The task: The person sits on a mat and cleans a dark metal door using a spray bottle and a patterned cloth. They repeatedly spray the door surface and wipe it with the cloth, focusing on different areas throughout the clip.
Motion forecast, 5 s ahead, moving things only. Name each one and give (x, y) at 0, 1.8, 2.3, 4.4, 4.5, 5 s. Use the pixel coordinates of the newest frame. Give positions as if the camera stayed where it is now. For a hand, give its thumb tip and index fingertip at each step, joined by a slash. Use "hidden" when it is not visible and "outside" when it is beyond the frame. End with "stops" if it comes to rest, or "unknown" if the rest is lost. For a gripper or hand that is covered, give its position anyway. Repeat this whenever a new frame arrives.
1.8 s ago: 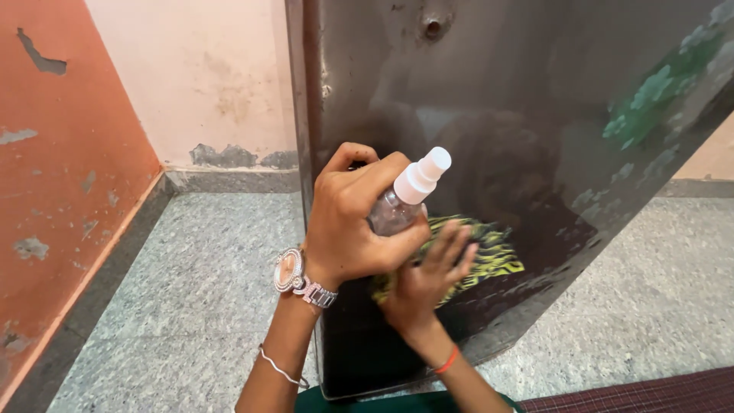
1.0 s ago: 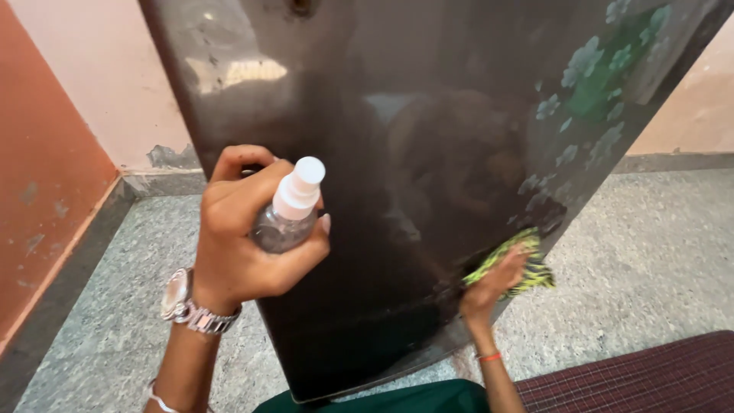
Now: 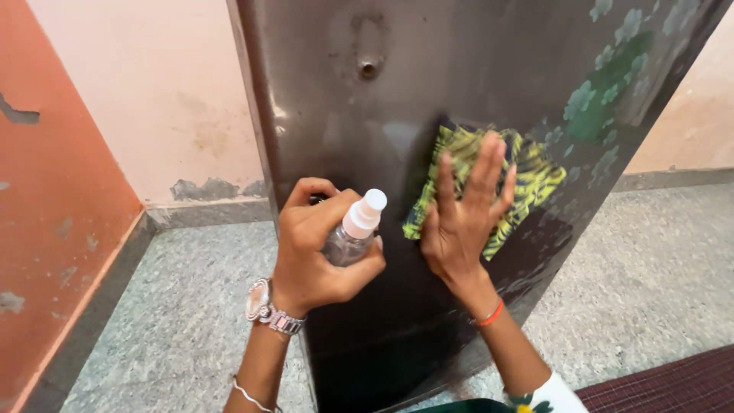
clear spray bottle with white nozzle: (351, 237) (341, 251) (337, 249) (377, 240) (367, 248) (428, 322)
yellow-green and black patterned cloth: (484, 186) (709, 50) (646, 124) (483, 138) (488, 144) (444, 254)
left hand: (376, 242)/(368, 220) (365, 253)/(356, 233) (364, 250)/(352, 239) (379, 237)/(365, 227) (379, 243)/(364, 233) (451, 319)/(441, 290)
right hand: (429, 202)/(452, 150) (677, 3)/outside (622, 142)/(657, 120) (428, 132)/(449, 88) (418, 156)/(440, 98) (392, 269)/(397, 227)

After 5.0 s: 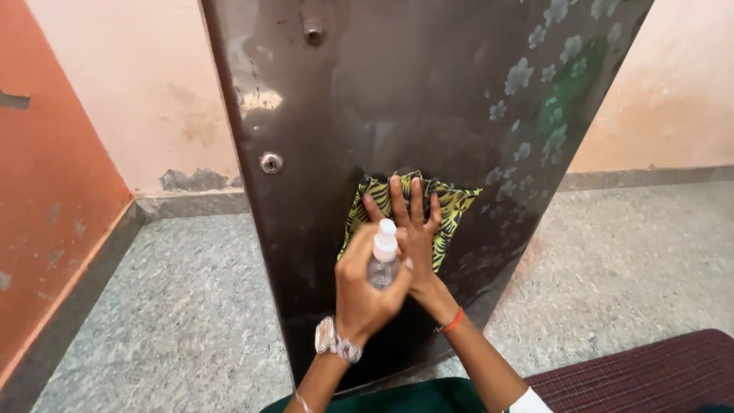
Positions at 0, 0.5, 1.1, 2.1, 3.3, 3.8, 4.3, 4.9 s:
clear spray bottle with white nozzle: (383, 262) (385, 264) (408, 275) (425, 380) hidden (479, 261) (560, 93) (573, 115)
yellow-green and black patterned cloth: (407, 216) (419, 225) (394, 229) (383, 125) (413, 135) (400, 73) (398, 135) (420, 108)
left hand: (402, 258)/(395, 235) (401, 245)/(396, 239) (425, 277)/(408, 218) (383, 120)/(394, 73) (435, 147)/(438, 82) (395, 53)/(409, 7) (411, 152)/(425, 108) (448, 147)/(455, 87)
right hand: (362, 231)/(364, 192) (397, 260)/(401, 214) (405, 301)/(405, 266) (423, 363)/(404, 350) (409, 330)/(410, 316) (458, 242)/(475, 215) (533, 58)/outside (567, 87)/(580, 28)

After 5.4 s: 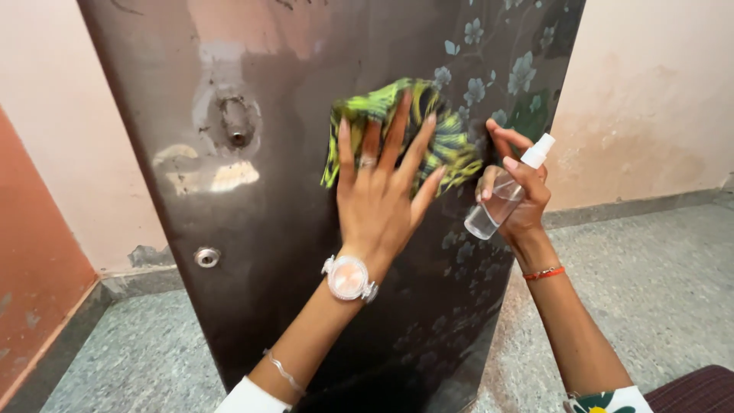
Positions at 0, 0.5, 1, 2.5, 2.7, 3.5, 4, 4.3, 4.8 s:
clear spray bottle with white nozzle: (502, 195) (504, 191) (499, 194) (375, 301) (385, 306) (408, 240) (414, 251) (415, 257) (412, 257)
yellow-green and black patterned cloth: (398, 138) (412, 319) (445, 163) (212, 172) (222, 189) (254, 152) (309, 235) (327, 348) (290, 134)
left hand: (439, 174)/(429, 117) (425, 336)/(438, 302) (460, 185)/(478, 143) (261, 191)/(220, 135) (252, 187)/(222, 133) (323, 161)/(317, 102) (367, 258)/(373, 213) (371, 374)/(376, 322) (328, 149)/(303, 90)
right hand: (512, 164)/(500, 129) (515, 159)/(505, 128) (508, 162)/(496, 136) (392, 236)/(357, 209) (395, 231)/(352, 219) (396, 208)/(415, 161) (405, 226)/(424, 180) (405, 232)/(422, 183) (408, 231)/(429, 185)

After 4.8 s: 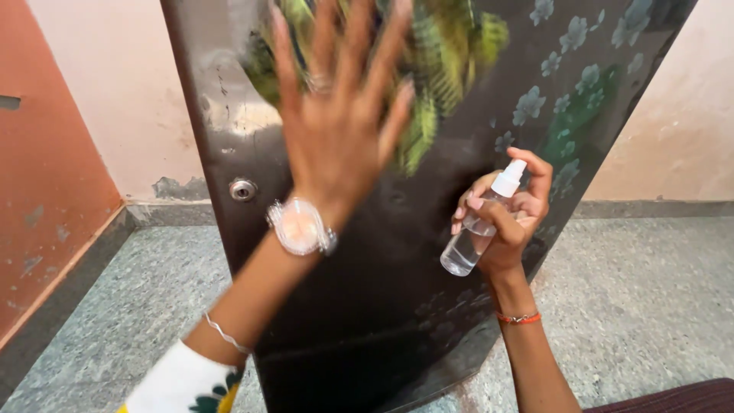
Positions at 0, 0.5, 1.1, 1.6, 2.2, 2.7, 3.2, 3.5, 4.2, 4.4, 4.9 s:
clear spray bottle with white nozzle: (478, 226) (477, 228) (469, 238) (463, 258) (466, 252) (462, 256) (466, 255) (473, 254) (475, 264) (476, 265) (474, 306)
yellow-green and black patterned cloth: (373, 63) (375, 284) (426, 162) (352, 357) (286, 48) (293, 292) (315, 231) (401, 32) (363, 352) (370, 298) (462, 75)
left hand: (412, 88)/(400, 7) (386, 291)/(397, 257) (456, 189)/(456, 135) (374, 366)/(370, 341) (356, 31)/outside (332, 299)/(307, 268) (369, 240)/(351, 199) (468, 36)/outside (385, 369)/(385, 332) (398, 323)/(400, 274) (537, 69)/(505, 30)
right hand: (478, 197)/(513, 148) (484, 199)/(517, 154) (478, 212)/(513, 173) (464, 226)/(497, 186) (468, 225)/(500, 186) (463, 229)/(496, 189) (467, 229)/(499, 190) (471, 229)/(503, 189) (474, 237)/(503, 194) (473, 238)/(499, 194) (468, 283)/(479, 245)

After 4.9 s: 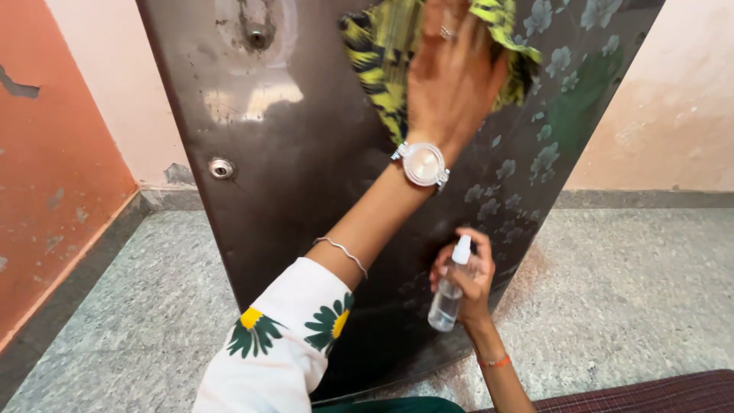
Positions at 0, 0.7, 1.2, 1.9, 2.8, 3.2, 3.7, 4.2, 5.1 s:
clear spray bottle with white nozzle: (450, 289) (505, 303) (518, 311) (518, 312) (430, 224) (418, 207) (416, 206) (422, 205) (434, 218)
yellow-green and black patterned cloth: (436, 57) (437, 270) (552, 106) (493, 221) (192, 65) (223, 177) (261, 291) (277, 346) (260, 18)
left hand: (508, 51)/(478, 10) (456, 286)/(484, 262) (579, 126)/(605, 72) (515, 231)/(543, 205) (261, 83)/outside (252, 207)/(240, 171) (298, 294)/(296, 267) (307, 352)/(306, 329) (342, 17)/outside
right hand: (445, 267)/(458, 230) (507, 280)/(524, 247) (521, 289)/(540, 259) (521, 291)/(536, 257) (429, 194)/(458, 145) (426, 180)/(460, 142) (422, 179)/(458, 148) (425, 179)/(458, 145) (429, 194)/(455, 148)

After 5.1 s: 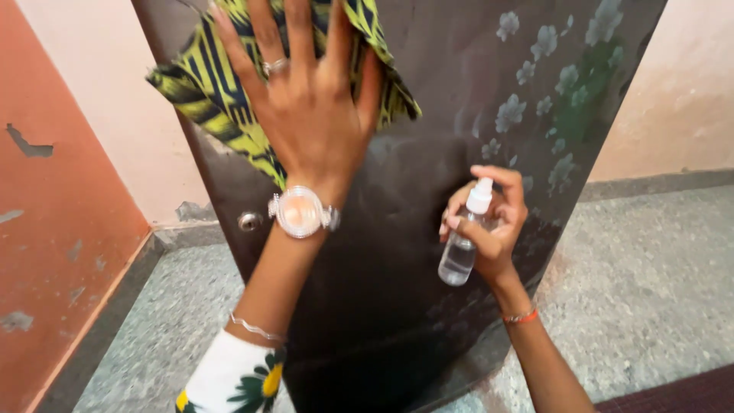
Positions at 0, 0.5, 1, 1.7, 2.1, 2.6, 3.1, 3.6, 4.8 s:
clear spray bottle with white nozzle: (464, 239) (456, 240) (459, 237) (464, 245) (458, 249) (455, 256) (458, 269) (457, 285) (576, 247)
yellow-green and black patterned cloth: (284, 78) (367, 263) (380, 364) (348, 238) (373, 197) (400, 151) (414, 186) (418, 212) (542, 165)
left hand: (360, 67)/(338, 7) (409, 253)/(405, 230) (404, 366)/(399, 344) (389, 243)/(385, 213) unknown
right hand: (457, 216)/(477, 169) (453, 217)/(482, 174) (454, 214)/(480, 171) (459, 221)/(482, 174) (453, 226)/(477, 182) (451, 234)/(475, 193) (454, 250)/(477, 211) (454, 268)/(472, 233) (573, 224)/(591, 190)

